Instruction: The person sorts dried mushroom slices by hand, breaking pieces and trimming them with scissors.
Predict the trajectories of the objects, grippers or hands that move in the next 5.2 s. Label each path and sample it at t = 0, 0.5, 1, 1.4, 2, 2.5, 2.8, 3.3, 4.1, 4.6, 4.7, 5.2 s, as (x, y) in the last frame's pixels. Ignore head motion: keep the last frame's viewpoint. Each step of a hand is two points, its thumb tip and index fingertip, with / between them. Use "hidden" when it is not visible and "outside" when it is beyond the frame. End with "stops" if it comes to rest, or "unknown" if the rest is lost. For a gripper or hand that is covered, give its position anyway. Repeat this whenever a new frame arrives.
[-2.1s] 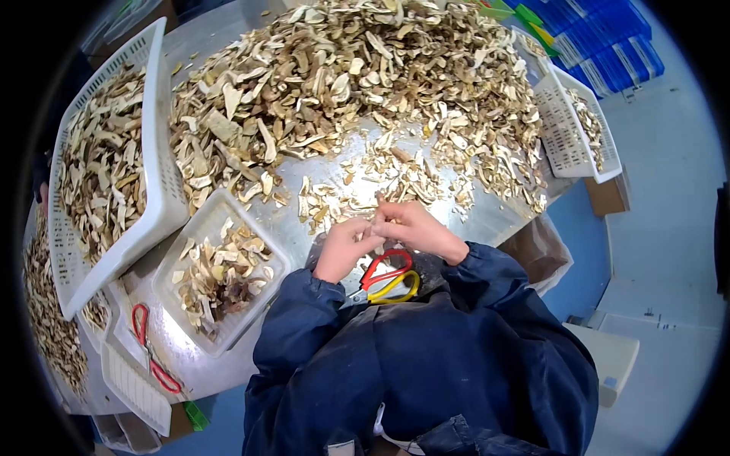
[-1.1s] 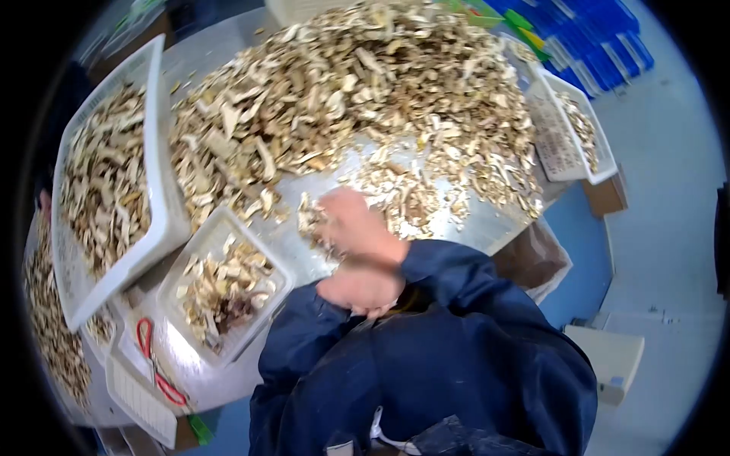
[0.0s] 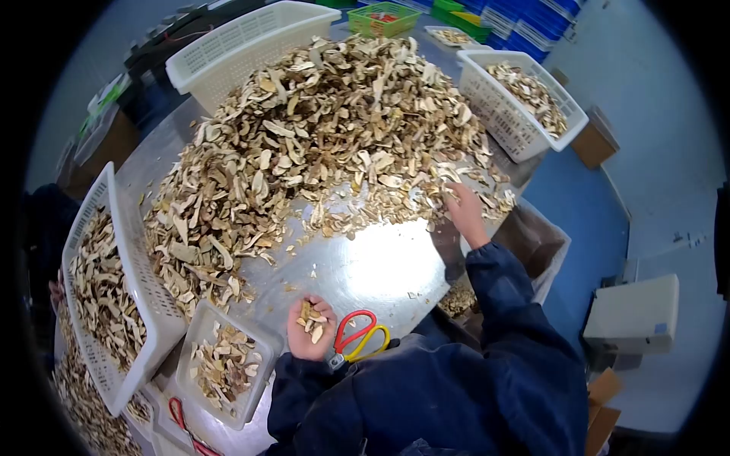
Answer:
handful of dried mushroom pieces: (313, 320) (315, 316) (303, 327) (308, 329) (319, 331) (315, 332) (312, 332) (315, 332) (323, 341) (318, 348) (321, 347) (193, 392)
large curved mushroom slice: hidden hidden (296, 266) (301, 291) (305, 302) (306, 299) (301, 306) (304, 308) (307, 320) (302, 324) (305, 324) hidden
left hand: (299, 300)/(304, 295) (302, 298)/(306, 294) (291, 306)/(298, 305) (298, 305)/(303, 294) (310, 304)/(311, 299) (311, 304)/(311, 295) (304, 307)/(309, 301) (310, 307)/(312, 302) (314, 317)/(321, 314) (308, 321)/(317, 319) (311, 322)/(319, 319) (197, 379)/(191, 379)
right hand: (450, 198)/(450, 188) (366, 208)/(348, 195) (317, 264)/(304, 251) (313, 283)/(314, 288) (322, 301)/(323, 297) (319, 292)/(313, 292) (319, 303)/(316, 297) (320, 308)/(328, 306) (321, 317)/(336, 319) (319, 323)/(331, 325) (321, 323)/(333, 327) (328, 305)/(321, 304)

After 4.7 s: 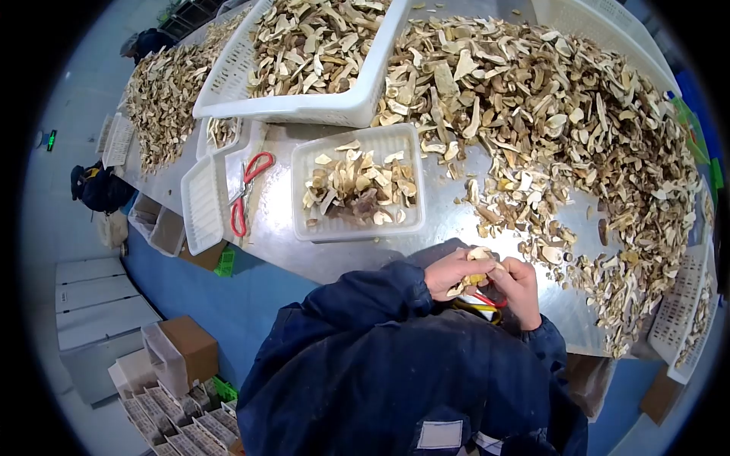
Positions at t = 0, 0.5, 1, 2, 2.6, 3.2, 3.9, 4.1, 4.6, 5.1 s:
handful of dried mushroom pieces: (469, 282) (314, 177) hidden hidden hidden hidden hidden hidden hidden hidden
pale oblong mushroom slice: (552, 254) (552, 254) (545, 252) (508, 269) (501, 275) (478, 269) hidden hidden hidden hidden
small brown mushroom piece: hidden hidden hidden hidden hidden hidden (521, 269) (513, 284) hidden hidden
left hand: (490, 259)/(495, 264) (333, 173)/(324, 166) (456, 226)/(464, 198) (509, 268)/(509, 263) (507, 279)/(506, 280) (500, 257)/(501, 266) (512, 275)/(511, 282) (511, 292)/(505, 300) (498, 273)/(497, 278) (492, 257)/(499, 255)
right hand: (496, 270)/(496, 282) (510, 264)/(504, 255) (556, 264)/(561, 260) (521, 285)/(525, 275) (516, 282)/(512, 284) (576, 244)/(579, 239) (532, 273)/(523, 279) (520, 278)/(510, 292) (568, 259)/(572, 262) (560, 259)/(562, 262)

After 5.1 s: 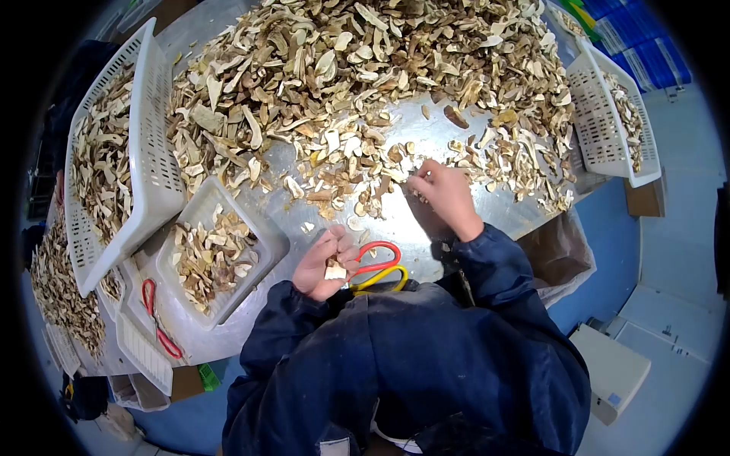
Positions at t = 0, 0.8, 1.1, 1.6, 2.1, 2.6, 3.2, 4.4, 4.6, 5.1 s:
handful of small mushroom slices: (335, 269) (327, 274) (331, 273) (337, 266) (342, 260) (330, 262) (319, 275) (311, 267) stops
small round mushroom slice: hidden hidden (395, 154) (371, 210) hidden hidden hidden hidden hidden hidden
left hand: (333, 238)/(340, 230) (328, 236)/(335, 240) (334, 238)/(341, 238) (361, 222)/(367, 205) (338, 224)/(356, 223) (328, 230)/(344, 218) (317, 235)/(326, 233) (320, 233)/(327, 221) (308, 232)/(317, 223) (316, 237)/(324, 229)
right hand: (417, 179)/(423, 179) (420, 142)/(423, 144) (399, 160)/(406, 155) (384, 200)/(385, 206) (359, 225)/(363, 220) (364, 173)/(366, 173) (359, 179)/(367, 175) (347, 224)/(345, 232) (375, 176)/(378, 178) (399, 120)/(389, 119)

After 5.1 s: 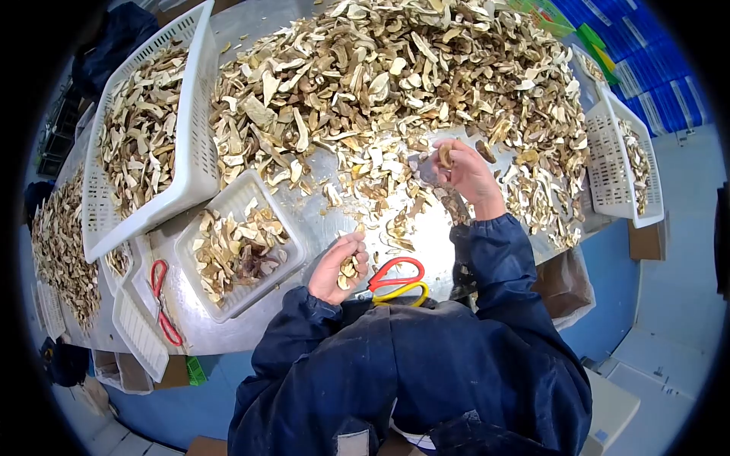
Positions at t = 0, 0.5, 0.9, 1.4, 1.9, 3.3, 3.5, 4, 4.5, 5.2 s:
handful of small mushroom slices: (348, 271) (352, 275) (355, 278) (356, 278) (368, 269) (353, 273) (359, 269) (373, 269) (374, 284) (352, 286)
thin white mushroom strip: hidden hidden hidden hidden hidden hidden hidden (393, 242) (395, 252) (361, 269)
right hand: (443, 148)/(434, 146) (420, 177)/(423, 182) (412, 171)/(415, 167) (401, 174)/(409, 173) (393, 219)/(394, 227) (445, 145)/(441, 140) (433, 162)/(433, 159) (399, 235)/(409, 237) (399, 235)/(405, 250) (387, 193)/(394, 197)

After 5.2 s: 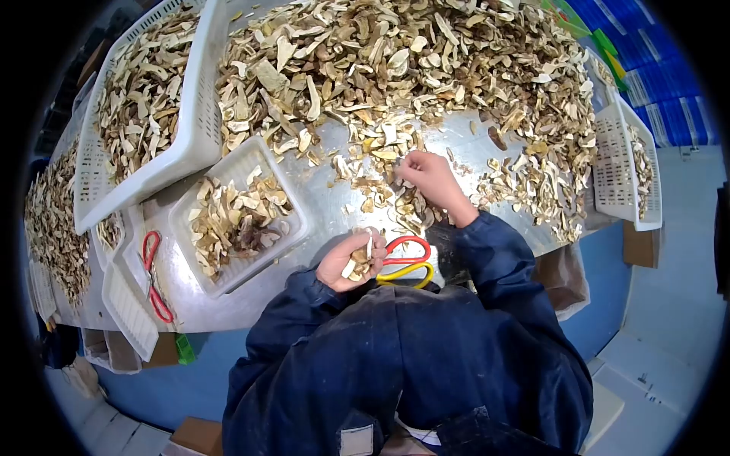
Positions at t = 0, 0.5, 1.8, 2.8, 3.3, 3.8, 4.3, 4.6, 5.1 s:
handful of small mushroom slices: (359, 262) (373, 259) (376, 270) (383, 257) (388, 262) (377, 252) (382, 259) (386, 264) (375, 274)
left hand: (366, 235)/(371, 238) (373, 232)/(391, 230) (383, 243)/(394, 250) (391, 228)/(401, 226) (396, 232)/(404, 229) (379, 221)/(395, 219) (393, 227)/(411, 220) (394, 234)/(411, 224) (388, 245)/(401, 236)
right hand: (401, 168)/(406, 173) (396, 207)/(395, 209) (426, 203)/(435, 203) (411, 236)/(409, 242) (410, 238)/(410, 237) (425, 221)/(428, 224) (436, 217)/(433, 213) (425, 229)/(415, 218) (420, 172)/(422, 169)

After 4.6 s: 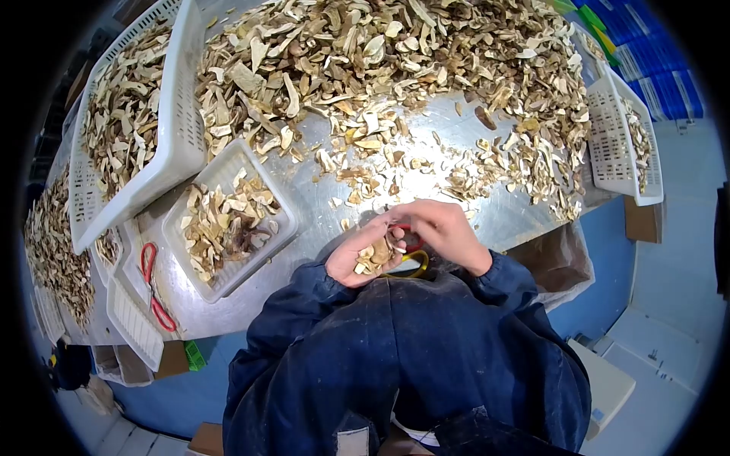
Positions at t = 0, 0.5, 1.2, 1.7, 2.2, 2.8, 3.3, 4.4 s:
handful of small mushroom slices: (375, 255) (365, 266) (362, 265) hidden hidden hidden hidden hidden
small pale mushroom slice: hidden hidden hidden hidden (371, 230) (352, 226) (336, 223) hidden
left hand: (381, 224)/(399, 212) (376, 235)/(389, 226) (373, 234)/(386, 224) (242, 216)/(252, 197) (369, 238)/(366, 221) (336, 217)/(340, 220) (328, 197)/(342, 197) (328, 216)/(348, 213)
right hand: (412, 216)/(400, 206) (405, 158)/(408, 155) (404, 160)/(412, 158) (445, 153)/(437, 150) (379, 230)/(379, 242) (372, 150)/(374, 146) (364, 133)/(371, 122) (406, 262)/(386, 232)

